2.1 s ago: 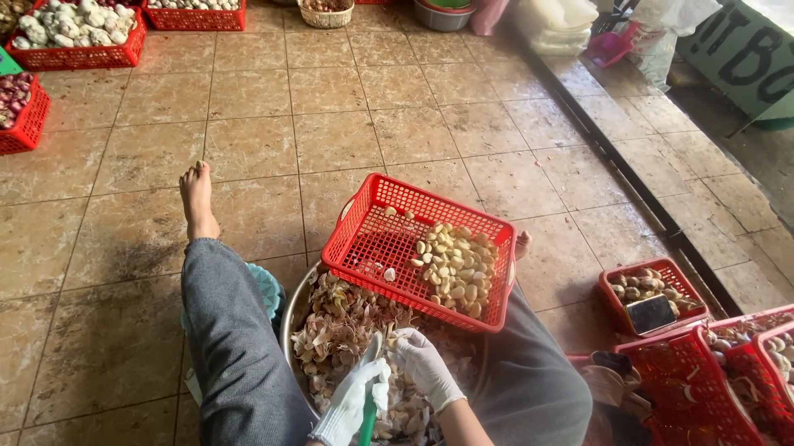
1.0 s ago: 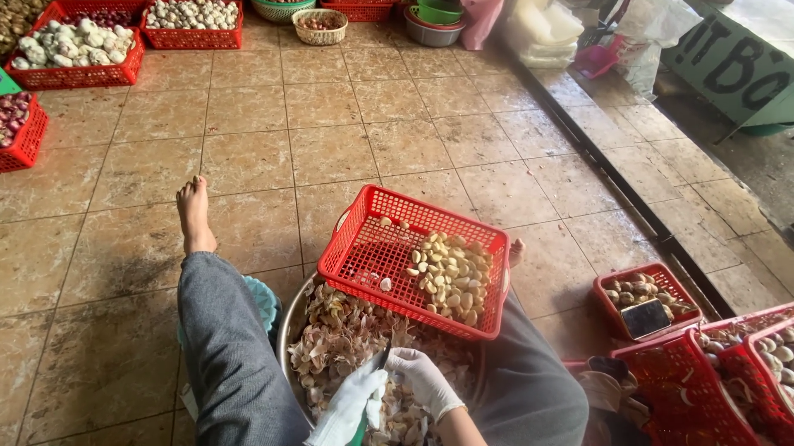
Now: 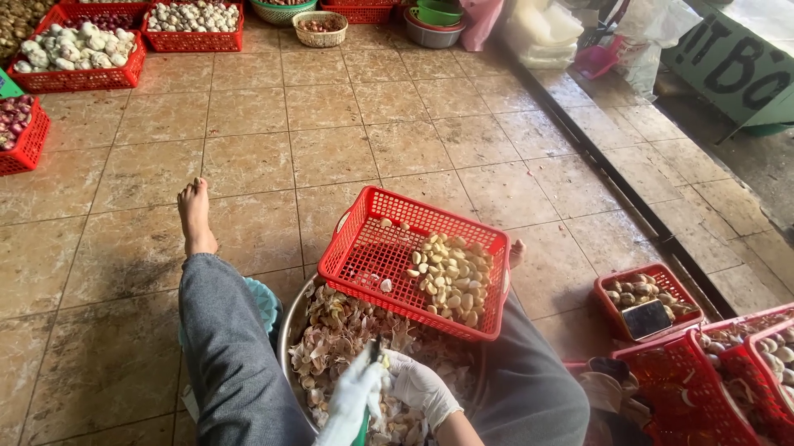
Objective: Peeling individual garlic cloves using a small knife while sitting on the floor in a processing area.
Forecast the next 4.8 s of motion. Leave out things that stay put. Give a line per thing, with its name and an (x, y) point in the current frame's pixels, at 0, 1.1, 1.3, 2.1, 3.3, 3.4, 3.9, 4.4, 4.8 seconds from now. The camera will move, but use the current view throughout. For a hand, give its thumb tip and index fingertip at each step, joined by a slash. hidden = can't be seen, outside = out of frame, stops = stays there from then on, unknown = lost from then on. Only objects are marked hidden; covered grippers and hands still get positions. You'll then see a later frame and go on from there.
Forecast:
small green-handled knife: (368, 390) (356, 399) (356, 399) (377, 382) (379, 390) (373, 388) (375, 389) (350, 394) (378, 386)
garlic clove: hidden hidden hidden (399, 349) (399, 368) (394, 367) (393, 352) (391, 357) (395, 360)
left hand: (199, 178)/(212, 195) (194, 169)/(203, 181) (191, 173)/(204, 186) (196, 176)/(209, 189) stops
right hand: (387, 357)/(375, 349) (386, 408)/(376, 403) (389, 397)/(381, 388) (397, 358)/(390, 355) (397, 361)/(390, 361) (394, 360)/(383, 360) (395, 359)/(386, 348) (394, 360)/(385, 346) (393, 363)/(386, 354)

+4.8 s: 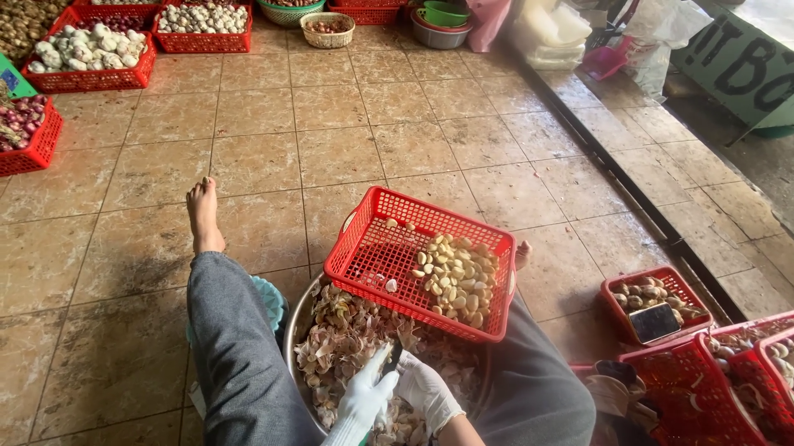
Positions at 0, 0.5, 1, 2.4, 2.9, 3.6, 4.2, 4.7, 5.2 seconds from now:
small green-handled knife: (381, 382) (379, 391) (368, 397) (379, 403) (386, 388) (368, 397) (372, 397) (383, 382) (355, 395)
right hand: (396, 358)/(389, 350) (398, 358)/(388, 342) (401, 354)/(390, 342) (403, 350)/(395, 346) (396, 359)/(390, 345) (390, 363)/(387, 357) (396, 357)/(385, 344) (397, 355)/(393, 351) (432, 328)/(419, 314)

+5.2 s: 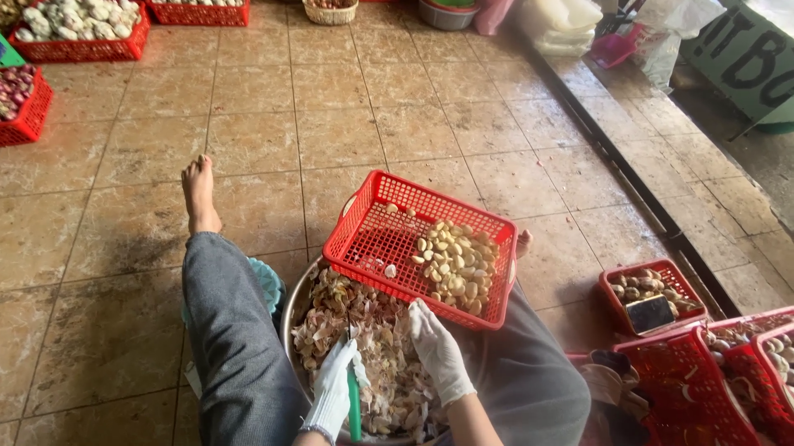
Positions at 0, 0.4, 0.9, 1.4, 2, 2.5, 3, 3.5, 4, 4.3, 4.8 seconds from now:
small green-handled knife: (352, 379) (358, 379) (349, 374) (344, 371) (368, 388) (375, 384) (375, 367) (366, 370) (364, 381) (367, 378) (370, 381)
right hand: (432, 315)/(419, 301) (392, 370)/(398, 347) (365, 400)/(358, 392) (388, 370)/(375, 370) (399, 338)/(386, 335) (389, 345)/(383, 331) (389, 346)/(393, 342) (394, 336)/(385, 342) (395, 340)/(385, 328) stops

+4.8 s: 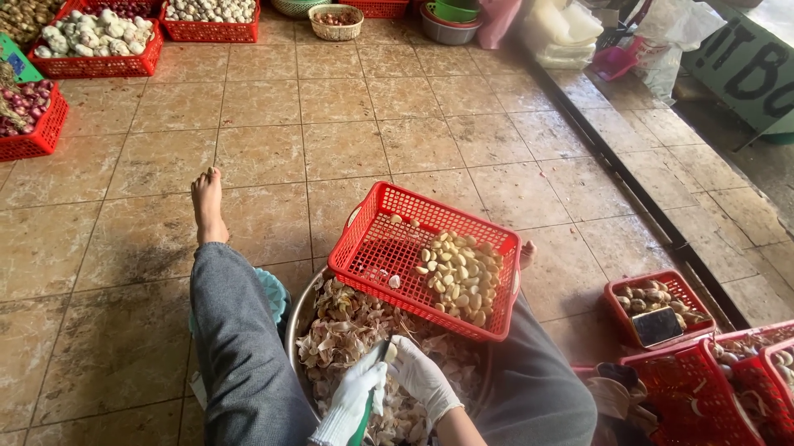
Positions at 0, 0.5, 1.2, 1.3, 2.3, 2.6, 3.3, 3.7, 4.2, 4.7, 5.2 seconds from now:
small green-handled knife: (372, 389) (381, 377) (347, 377) (347, 379) (358, 387) (376, 390) (370, 391) (379, 385) (362, 381) (370, 378) (349, 382)
garlic clove: (391, 353) (396, 344) (390, 351) (402, 340) hidden hidden hidden hidden hidden hidden hidden
right hand: (399, 342)/(391, 338) (397, 346)/(392, 340) (396, 350)/(386, 338) (407, 333)/(397, 331) (374, 380)/(372, 373) (397, 355)/(393, 352) (391, 352)/(385, 349) (398, 346)/(390, 337) (396, 352)/(388, 335) (391, 351)/(389, 342) (425, 341)/(417, 308)

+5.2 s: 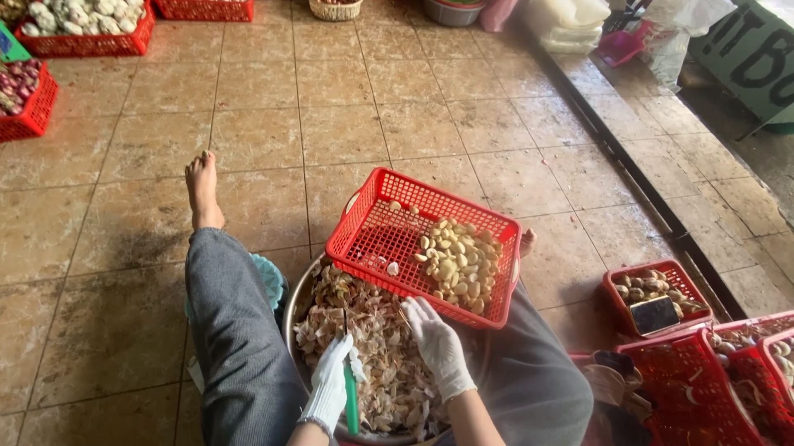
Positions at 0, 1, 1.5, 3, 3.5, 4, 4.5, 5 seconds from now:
small green-handled knife: (349, 369) (371, 381) (364, 381) (352, 372) (355, 376) (359, 377) (377, 386) (376, 381)
right hand: (426, 330)/(418, 297) (393, 348)/(391, 337) (382, 341)/(383, 337) (433, 324)/(422, 293) (378, 373)/(381, 368) (372, 360)/(366, 355) (393, 357)/(389, 343) (396, 350)/(391, 338)

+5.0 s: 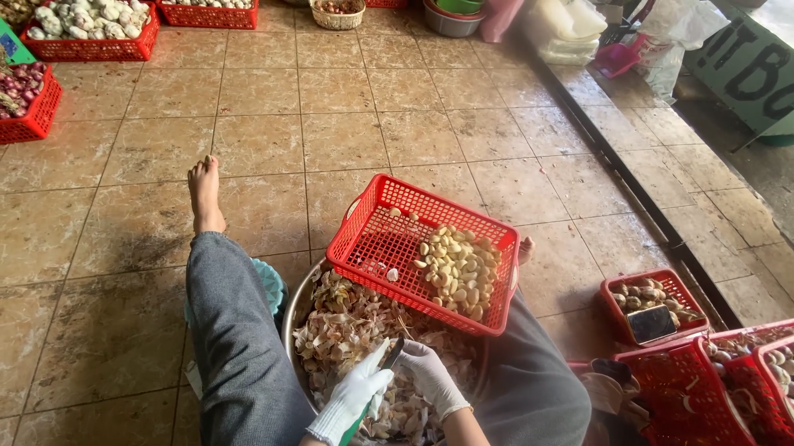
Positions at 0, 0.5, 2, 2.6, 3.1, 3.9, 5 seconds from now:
small green-handled knife: (375, 385) (371, 390) (372, 383) (364, 385) (376, 386) (359, 382) (349, 378)
garlic clove: (395, 346) (389, 348) (393, 345) (388, 348) (397, 349) (400, 361) hidden
right hand: (395, 354)/(390, 342) (389, 350)/(390, 345) (398, 344)/(390, 333) (398, 345)/(388, 337) (398, 343)/(390, 339) (401, 346)/(395, 328) (355, 376)/(363, 393)

